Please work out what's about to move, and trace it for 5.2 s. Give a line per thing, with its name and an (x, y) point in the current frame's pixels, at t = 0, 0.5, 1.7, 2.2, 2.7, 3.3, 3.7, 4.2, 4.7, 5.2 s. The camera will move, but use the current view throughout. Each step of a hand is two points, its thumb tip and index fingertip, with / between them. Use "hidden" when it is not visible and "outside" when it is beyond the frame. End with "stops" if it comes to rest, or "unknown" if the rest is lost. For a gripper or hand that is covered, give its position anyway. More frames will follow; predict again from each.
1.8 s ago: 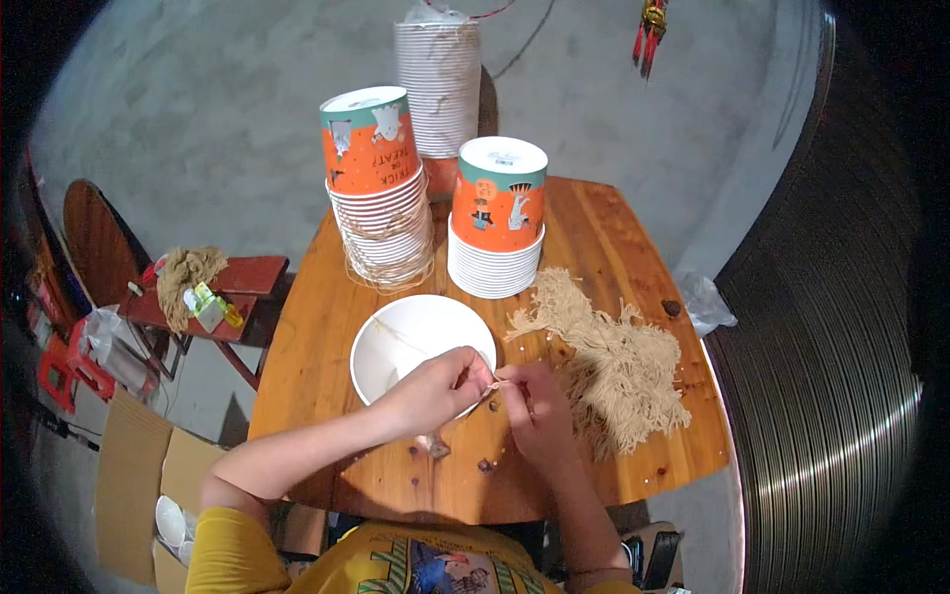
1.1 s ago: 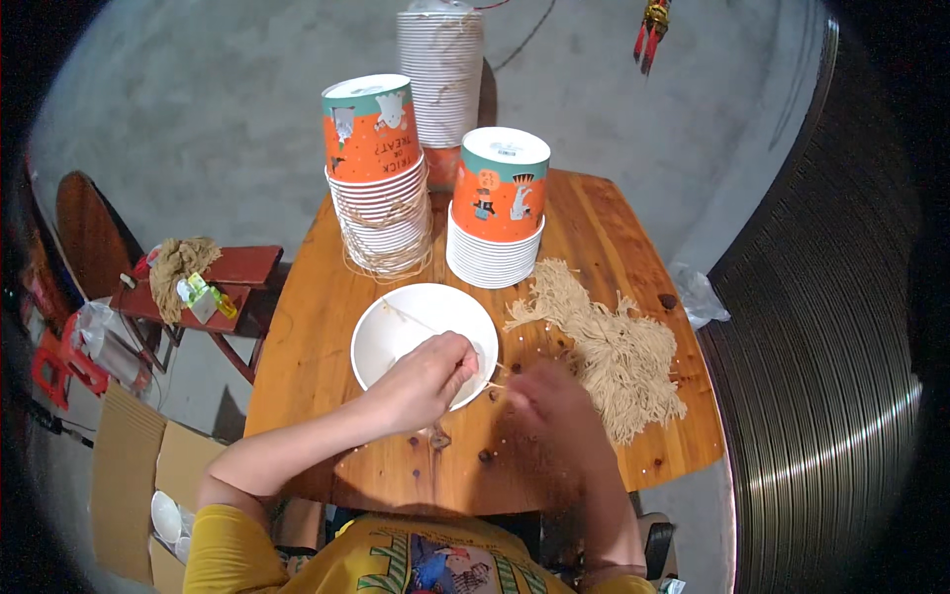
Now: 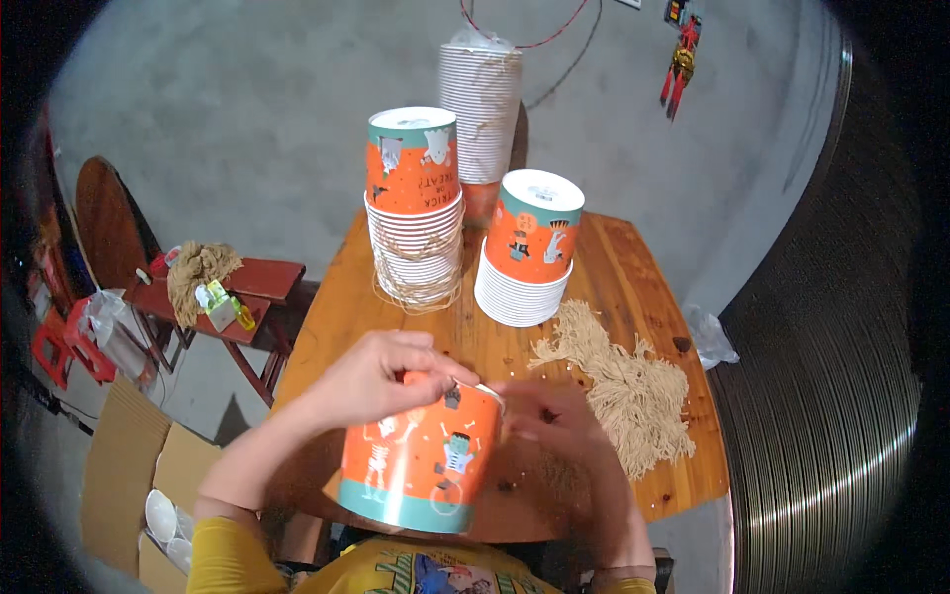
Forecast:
orange Halloween paper bucket: (419, 453) (393, 150) (416, 123) (415, 154) stops
orange Halloween paper bucket: (533, 226) (533, 226) (533, 226) (533, 226) (534, 230) (539, 201) (606, 222) (479, 359) (480, 368) (478, 367)
left hand: (442, 387)/(469, 379) (278, 107)/(323, 108) (389, 108)/(373, 83) (364, 189)/(348, 154) (466, 359)/(469, 339) (470, 346)/(470, 328) (528, 340)/(524, 274) (465, 411)/(482, 393) (484, 436)/(503, 409) (506, 494)/(514, 474)
right hand: (517, 403)/(513, 384) (504, 171)/(495, 175) (460, 161)/(452, 178) (502, 326)/(499, 315) (523, 219)/(555, 168) (541, 183)/(554, 166) (695, 231)/(666, 215) (577, 400)/(574, 388) (569, 425)/(580, 426) (529, 454)/(538, 471)

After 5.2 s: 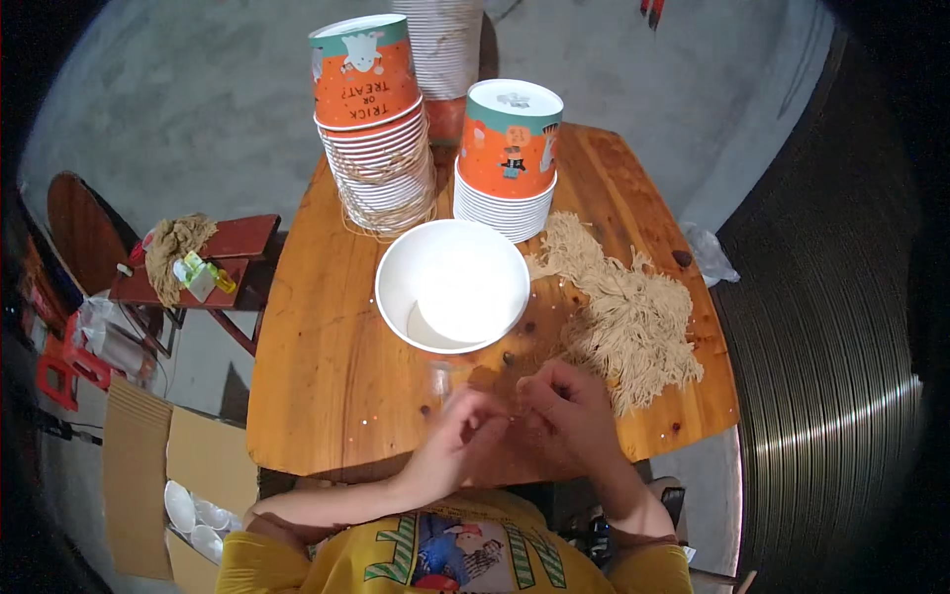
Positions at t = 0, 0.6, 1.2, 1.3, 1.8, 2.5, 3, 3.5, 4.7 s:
orange Halloween paper bucket: (451, 290) (451, 290) (451, 290) (454, 290) (451, 289) (444, 296) (445, 298) (442, 312) (447, 305)
piece of jute twine: (514, 414) (483, 415) (484, 373) (480, 367) (474, 357) (463, 369) (477, 336) (506, 344) (523, 331)
left hand: (500, 432)/(505, 409) (472, 425)/(468, 419) (449, 373)/(450, 361) (447, 354)/(456, 337) (459, 333)/(470, 328) (484, 300)/(473, 319) (490, 336)/(490, 336) (508, 345)/(505, 346) (510, 349)/(509, 345)
right hand: (520, 386)/(531, 404) (497, 390)/(502, 384) (490, 383)/(489, 385) (489, 373)/(485, 378) (483, 354)/(477, 366) (457, 399)/(465, 393) (485, 329)/(479, 334) (496, 317)/(498, 319) (532, 338)/(534, 330)

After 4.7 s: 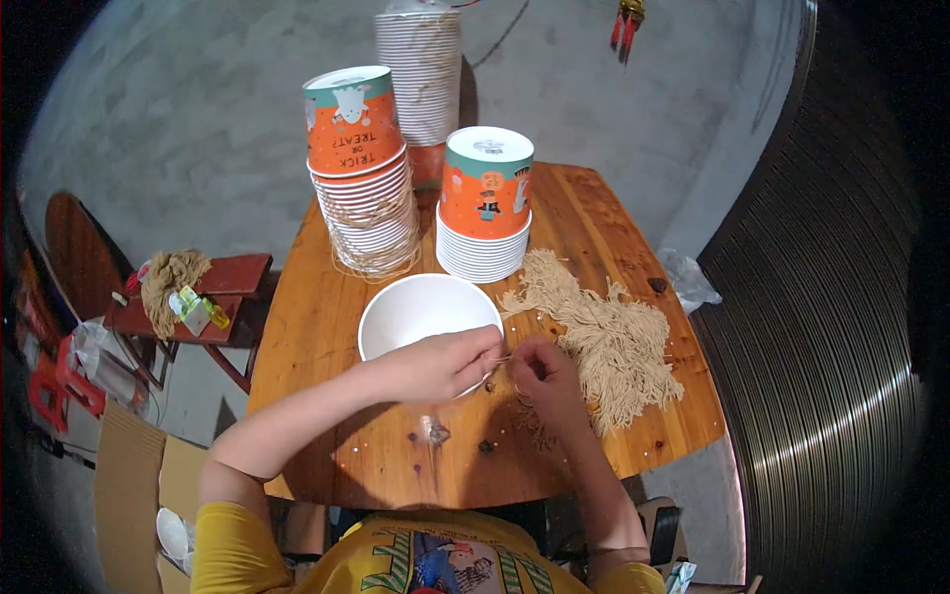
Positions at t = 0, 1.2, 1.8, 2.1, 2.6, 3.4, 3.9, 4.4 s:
piece of jute twine: (502, 359) (490, 359) (482, 357) (481, 358) (488, 359) stops
left hand: (489, 375)/(489, 372) (484, 372)/(487, 349) (479, 366)/(478, 356) (475, 359)/(469, 353) (481, 365)/(481, 343) (483, 364)/(481, 334) (487, 368)/(487, 340) (475, 364)/(474, 358)
right hand: (511, 366)/(512, 359) (493, 362)/(501, 355) (488, 365)/(499, 363) (488, 364)/(499, 362) (495, 360)/(501, 355) (496, 363)/(501, 362) stops

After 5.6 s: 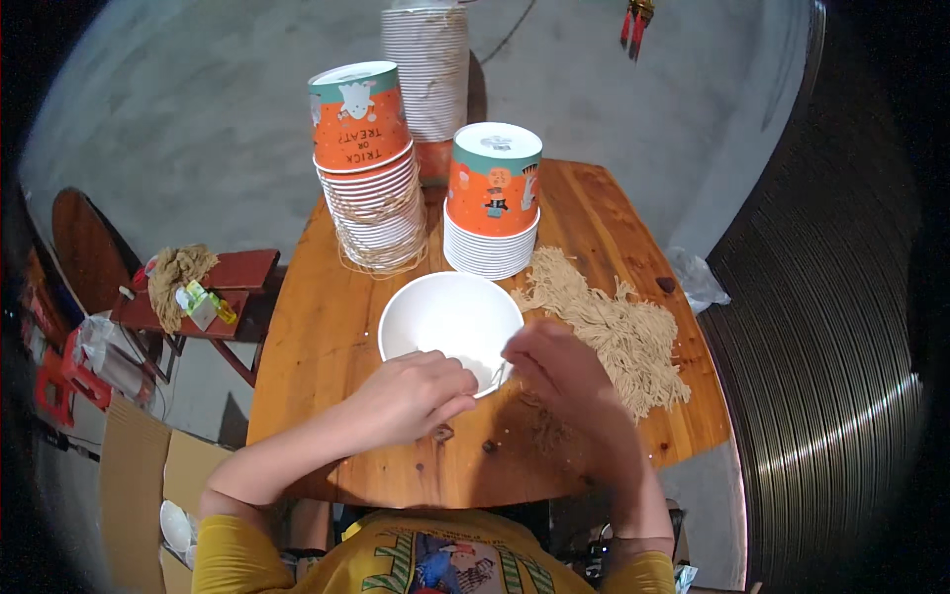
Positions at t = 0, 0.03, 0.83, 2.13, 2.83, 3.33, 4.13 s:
orange Halloween paper bucket: (450, 337) (452, 338) (462, 338) (425, 311) (416, 317) (408, 316) (432, 321)
piece of jute twine: (499, 371) (494, 371) (460, 352) (479, 301) (463, 307) (441, 314) (463, 323)
left hand: (469, 405)/(460, 390) (466, 408)/(459, 392) (439, 382)/(443, 374) (369, 295)/(366, 289) (404, 352)/(428, 326) (389, 340)/(410, 313) (434, 360)/(450, 335)
right hand: (516, 359)/(514, 351) (508, 355)/(506, 347) (470, 342)/(481, 335) (615, 335)/(603, 322) (561, 315)/(533, 319) (465, 341)/(451, 344) (478, 367)/(472, 359)

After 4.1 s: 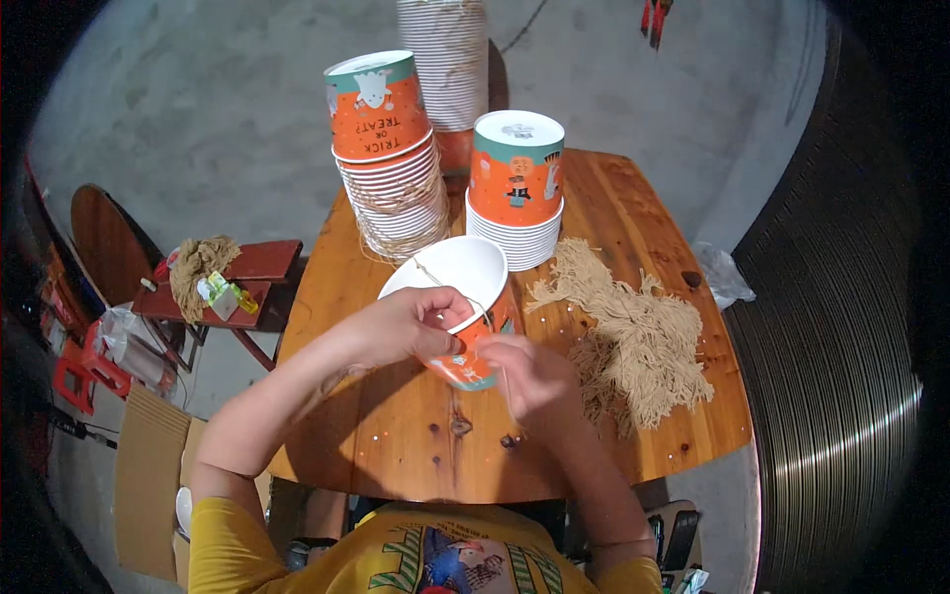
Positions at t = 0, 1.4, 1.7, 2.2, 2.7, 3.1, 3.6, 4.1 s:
piece of jute twine: (484, 315) (489, 304) (489, 299) (487, 305) (483, 302) (464, 301) (504, 326) (457, 295)
left hand: (453, 352)/(471, 327) (480, 349)/(500, 336) (475, 348)/(473, 344) (468, 344)/(469, 327) (477, 343)/(489, 324) (494, 345)/(491, 349) (494, 316)/(483, 325) (503, 348)/(508, 327)
right hand: (499, 360)/(492, 352) (480, 384)/(490, 397) (501, 351)/(496, 353) (505, 350)/(514, 350) (502, 346)/(511, 345) (508, 359)/(511, 355) (528, 356)/(529, 344) (509, 337)/(512, 337)

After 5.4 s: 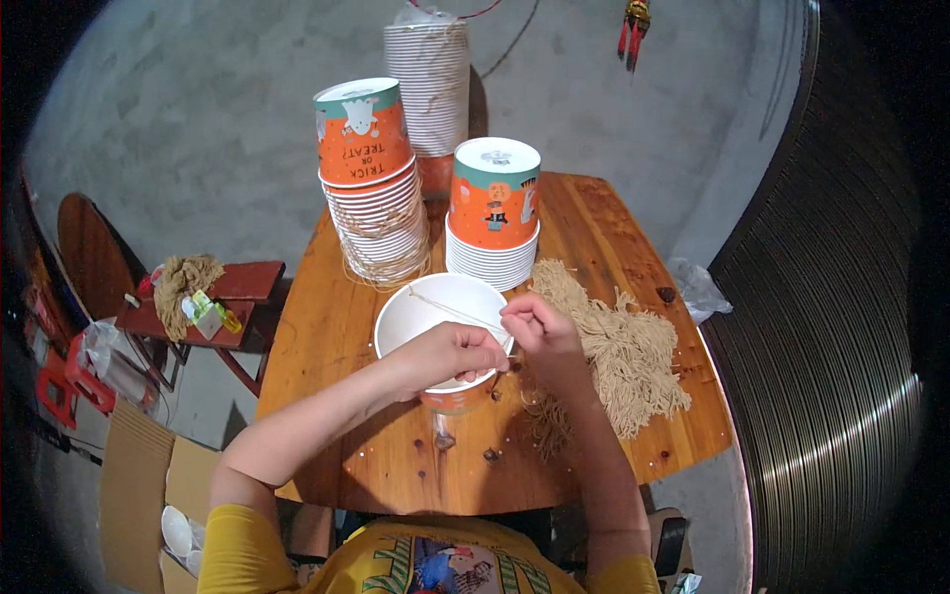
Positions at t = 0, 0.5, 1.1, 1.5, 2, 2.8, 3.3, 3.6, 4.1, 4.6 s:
piece of jute twine: (472, 318) (464, 321) (489, 365) (485, 354) (500, 356) (500, 363) (500, 361) (502, 357) (501, 362) (497, 364)
left hand: (499, 362)/(503, 370) (501, 356)/(500, 367) (498, 362)/(503, 353) (491, 367)/(499, 346) (493, 369)/(498, 345) (491, 366)/(502, 350) (501, 371)/(494, 374) (507, 366)/(503, 371) (511, 384)/(503, 361) (491, 369)/(487, 364)
right hand: (506, 323)/(506, 318) (506, 369)/(517, 365) (509, 367)/(509, 361) (508, 365)/(513, 363) (521, 353)/(520, 356) (512, 376)/(517, 370) (510, 370)/(515, 369) stops

